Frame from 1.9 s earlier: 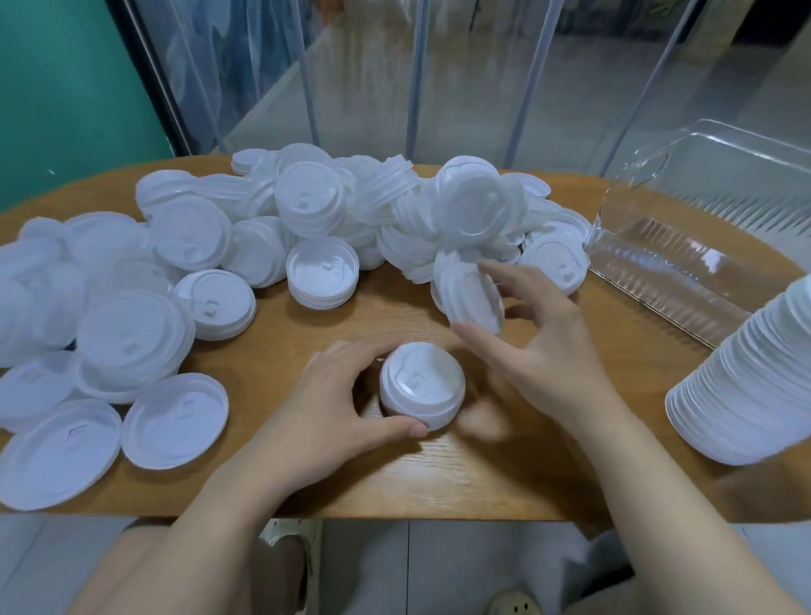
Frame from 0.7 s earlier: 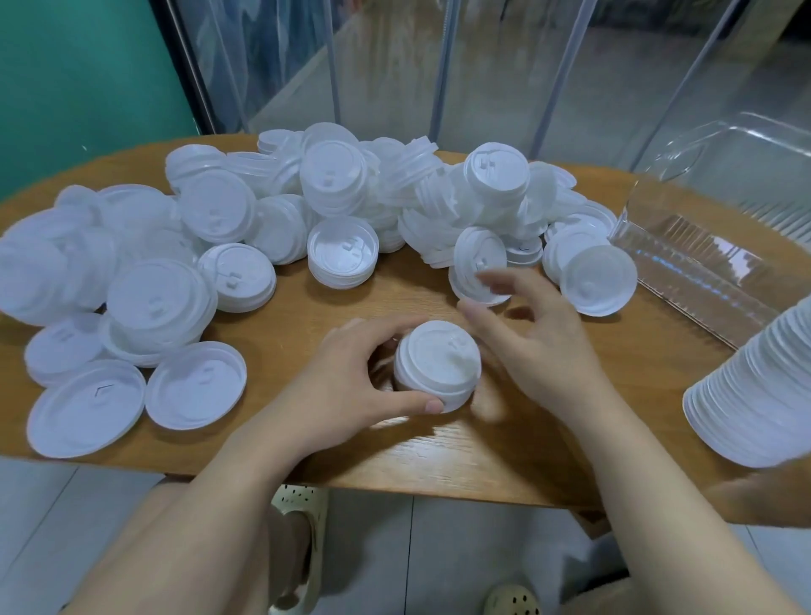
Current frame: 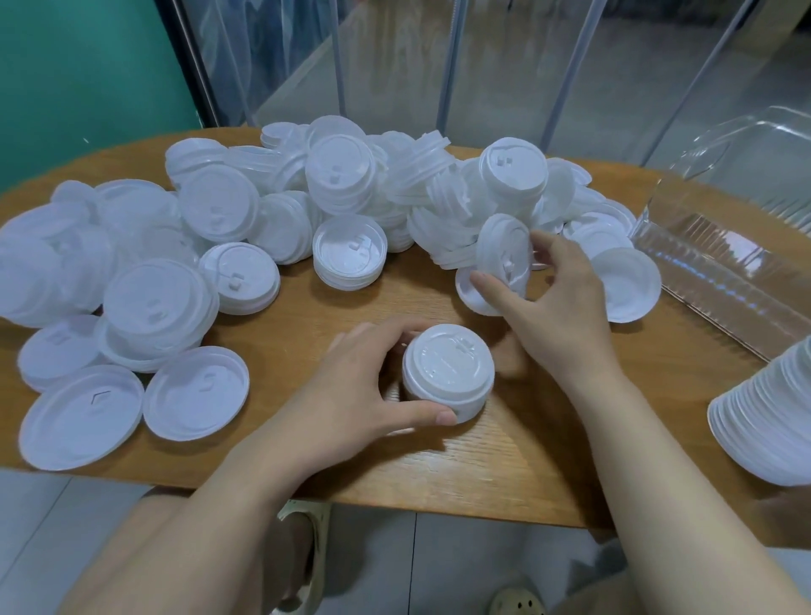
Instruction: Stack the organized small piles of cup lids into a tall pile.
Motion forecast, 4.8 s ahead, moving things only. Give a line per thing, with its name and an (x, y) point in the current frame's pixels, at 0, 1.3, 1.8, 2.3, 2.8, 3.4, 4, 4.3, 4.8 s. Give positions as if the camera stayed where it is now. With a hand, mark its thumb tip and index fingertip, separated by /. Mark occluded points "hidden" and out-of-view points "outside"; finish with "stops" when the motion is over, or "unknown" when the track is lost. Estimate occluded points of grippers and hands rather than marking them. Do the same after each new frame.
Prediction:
small pile of white cup lids: (503, 255) (447, 362) (448, 362) (455, 360) (453, 361) (460, 360) (458, 360) (457, 359) hidden
white cup lid: (479, 293) (479, 293) (479, 293) (479, 293) (479, 293) (508, 294) (517, 328) (523, 314) (458, 357)
left hand: (457, 423)/(446, 327) (438, 415)/(434, 338) (450, 427)/(435, 318) (456, 411)/(453, 319) (446, 418)/(444, 335) (453, 413)/(449, 325) (447, 412)/(449, 326) (446, 411)/(445, 327) (443, 408)/(450, 336)
right hand: (474, 276)/(514, 241) (435, 412)/(447, 324) (430, 416)/(449, 318) (526, 343)/(497, 315) (509, 325)/(502, 299) (523, 293)/(518, 307) (495, 352)/(525, 304) (502, 331)/(532, 281) (437, 394)/(457, 324)

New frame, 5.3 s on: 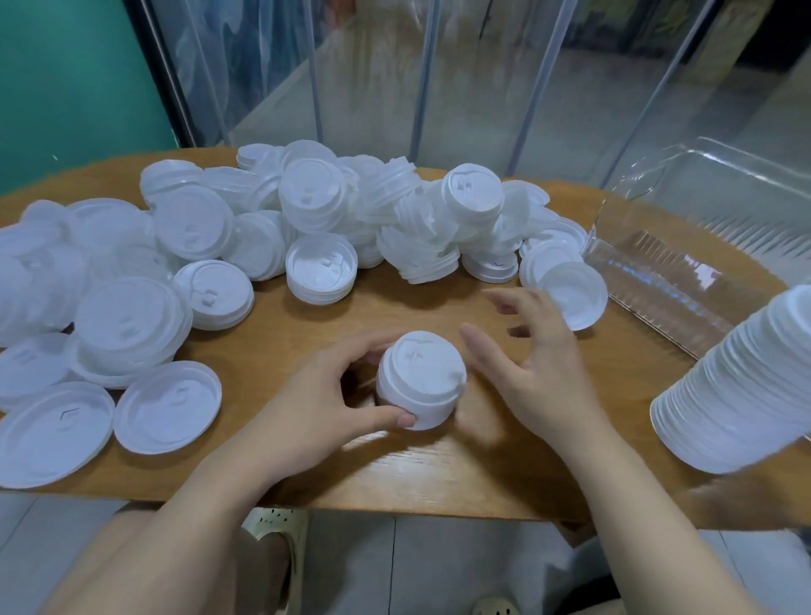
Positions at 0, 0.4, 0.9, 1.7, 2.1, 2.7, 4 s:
growing stack of white cup lids: (421, 380) (427, 378) (471, 355) (471, 355) (471, 354) (466, 360) (470, 354)
white cup lid: (424, 364) (430, 364) (476, 341) (478, 342) (478, 340) hidden hidden
white cup lid: (574, 294) (571, 292) (561, 311) (576, 420) (576, 420) (576, 420) (576, 342)
white cup lid: hidden hidden (545, 362) (565, 344) (545, 306) (474, 340) (476, 337)
left hand: (406, 423)/(409, 337) (418, 417)/(422, 338) (474, 387)/(465, 318) (476, 387)/(466, 316) (474, 388)/(468, 318) (463, 393)/(463, 325) (473, 377)/(465, 311)
right hand: (456, 339)/(478, 299) (552, 329)/(548, 328) (578, 317)/(562, 320) (543, 348)/(578, 325) (531, 323)/(563, 294) (460, 367)/(479, 321) (530, 356)/(576, 298)

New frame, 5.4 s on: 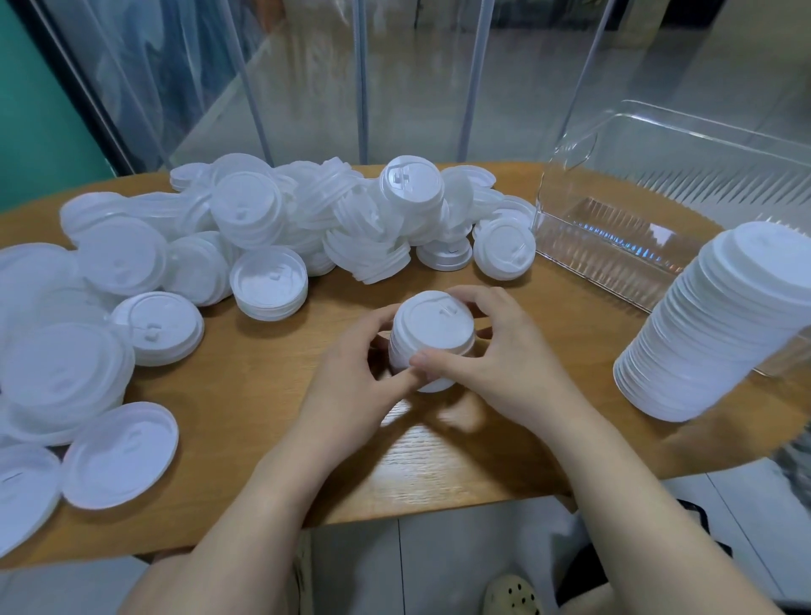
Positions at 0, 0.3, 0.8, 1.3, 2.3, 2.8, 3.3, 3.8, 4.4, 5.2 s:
growing stack of white cup lids: (430, 349) (429, 349) (434, 337) (430, 330) (426, 339) (427, 337) (394, 313) (390, 313) (392, 322) (392, 322)
white cup lid: (433, 323) (433, 326) (441, 308) (437, 296) hidden hidden hidden hidden hidden hidden
small pile of white cup lids: (504, 249) (504, 249) (504, 249) (500, 249) (432, 313) (431, 317) (396, 294) (393, 294) hidden hidden
small pile of white cup lids: (411, 185) (411, 185) (411, 185) (411, 185) (411, 185) (411, 185) (411, 185) (425, 184) (394, 300) (397, 301)
left hand: (434, 367)/(420, 307) (436, 376)/(417, 308) (445, 370)/(421, 298) (443, 370)/(422, 302) (437, 365)/(415, 300) (442, 367)/(414, 288) (423, 341)/(384, 275) (419, 336)/(379, 272) (398, 348)/(379, 291) (409, 341)/(384, 282)
right hand: (413, 359)/(438, 295) (415, 347)/(438, 297) (486, 264)/(535, 250) (482, 260)/(520, 242) (432, 334)/(439, 287) (421, 349)/(433, 285) (409, 211)/(451, 155) (405, 209)/(437, 166) (387, 334)/(394, 273) (395, 309)/(400, 272)

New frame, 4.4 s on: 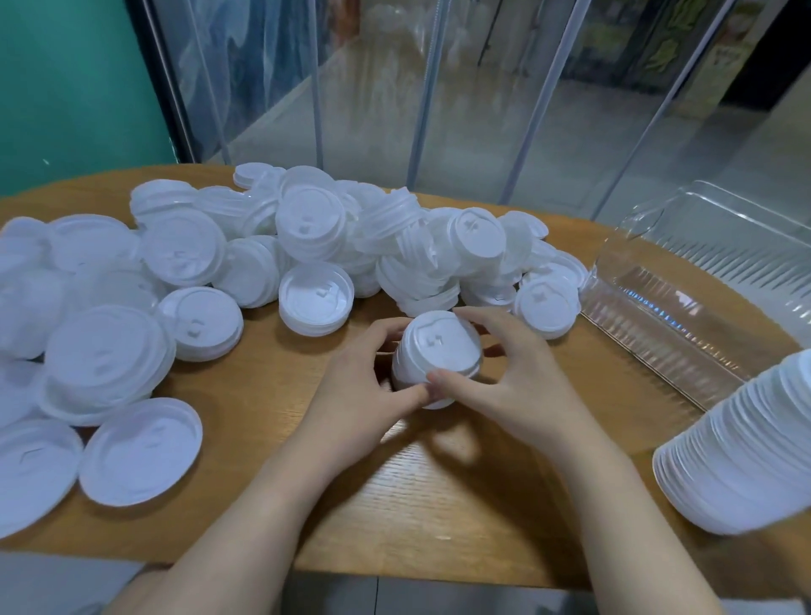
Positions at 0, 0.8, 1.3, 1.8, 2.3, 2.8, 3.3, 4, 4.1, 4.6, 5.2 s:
small pile of white cup lids: (547, 306) (547, 306) (547, 306) (555, 300) (445, 344) (445, 340) (448, 341) (455, 329) (451, 328) (445, 344) (454, 338)
left hand: (434, 394)/(426, 332) (449, 390)/(433, 324) (457, 406)/(424, 308) (450, 406)/(433, 322) (437, 404)/(425, 330) (447, 406)/(428, 333) (449, 390)/(437, 312) (450, 396)/(431, 323) (448, 399)/(429, 327) (448, 399)/(427, 315) (469, 400)/(428, 303)
right hand: (428, 379)/(445, 317) (442, 357)/(448, 315) (518, 332)/(567, 291) (529, 316)/(569, 285) (437, 377)/(454, 314) (433, 369)/(450, 313) (434, 371)/(451, 314) (454, 365)/(459, 309) (447, 365)/(456, 308) (439, 379)/(454, 327) (463, 257)/(505, 214)

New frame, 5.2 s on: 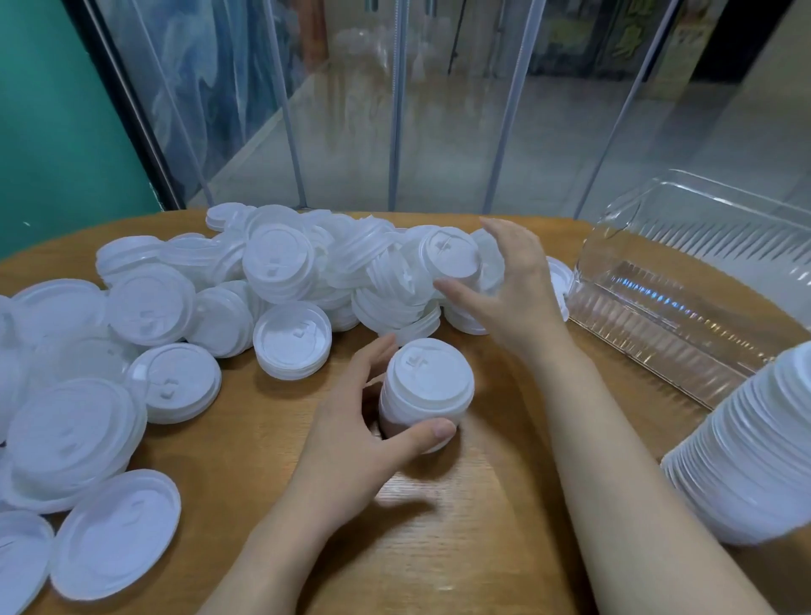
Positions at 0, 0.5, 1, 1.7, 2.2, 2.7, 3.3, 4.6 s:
growing stack of white cup lids: (426, 396) (423, 398) (421, 406) (422, 403) (422, 398) (412, 399) stops
small pile of white cup lids: (450, 256) (463, 268) (431, 379) (427, 377) (429, 377) (415, 378) (413, 378) hidden
white cup lid: hidden hidden (415, 276) (415, 276) (415, 276) (411, 267) (450, 288) (414, 378)
left hand: (457, 436)/(405, 335) (443, 440)/(415, 355) (446, 430)/(414, 354) (448, 438)/(415, 351) (447, 431)/(416, 350) (432, 439)/(405, 358) stops
right hand: (438, 281)/(476, 231) (450, 296)/(473, 248) (424, 421)/(432, 345) (417, 409)/(426, 341) (451, 297)/(458, 287) (426, 274)/(439, 269) (474, 317)/(479, 305) (408, 409)/(424, 336)

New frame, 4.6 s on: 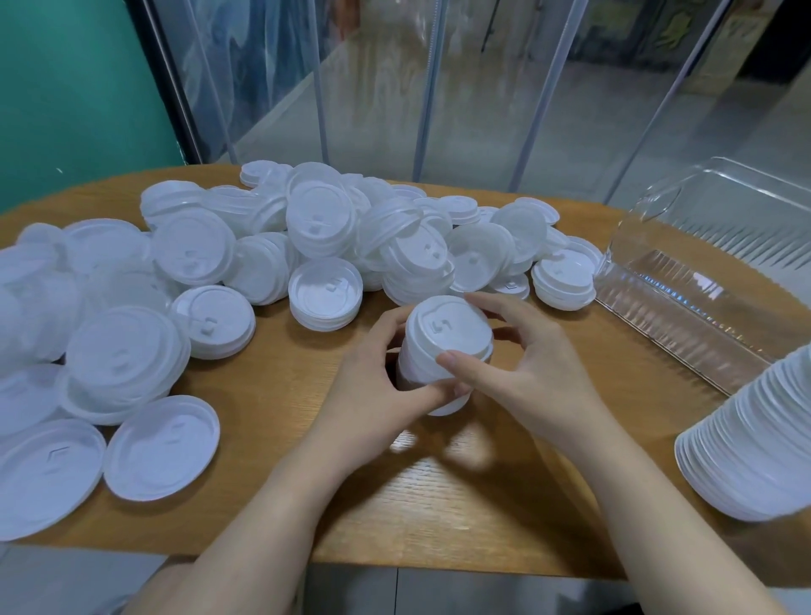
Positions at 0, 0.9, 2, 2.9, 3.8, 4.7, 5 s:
white cup lid: (475, 257) (475, 257) (481, 259) (544, 342) (517, 373) (445, 332) (446, 327)
right hand: (441, 358)/(458, 296) (444, 363)/(461, 307) (504, 262)/(505, 257) (575, 336)/(560, 323) (508, 392)/(515, 351) (432, 352)/(446, 302) (447, 339)/(462, 286)

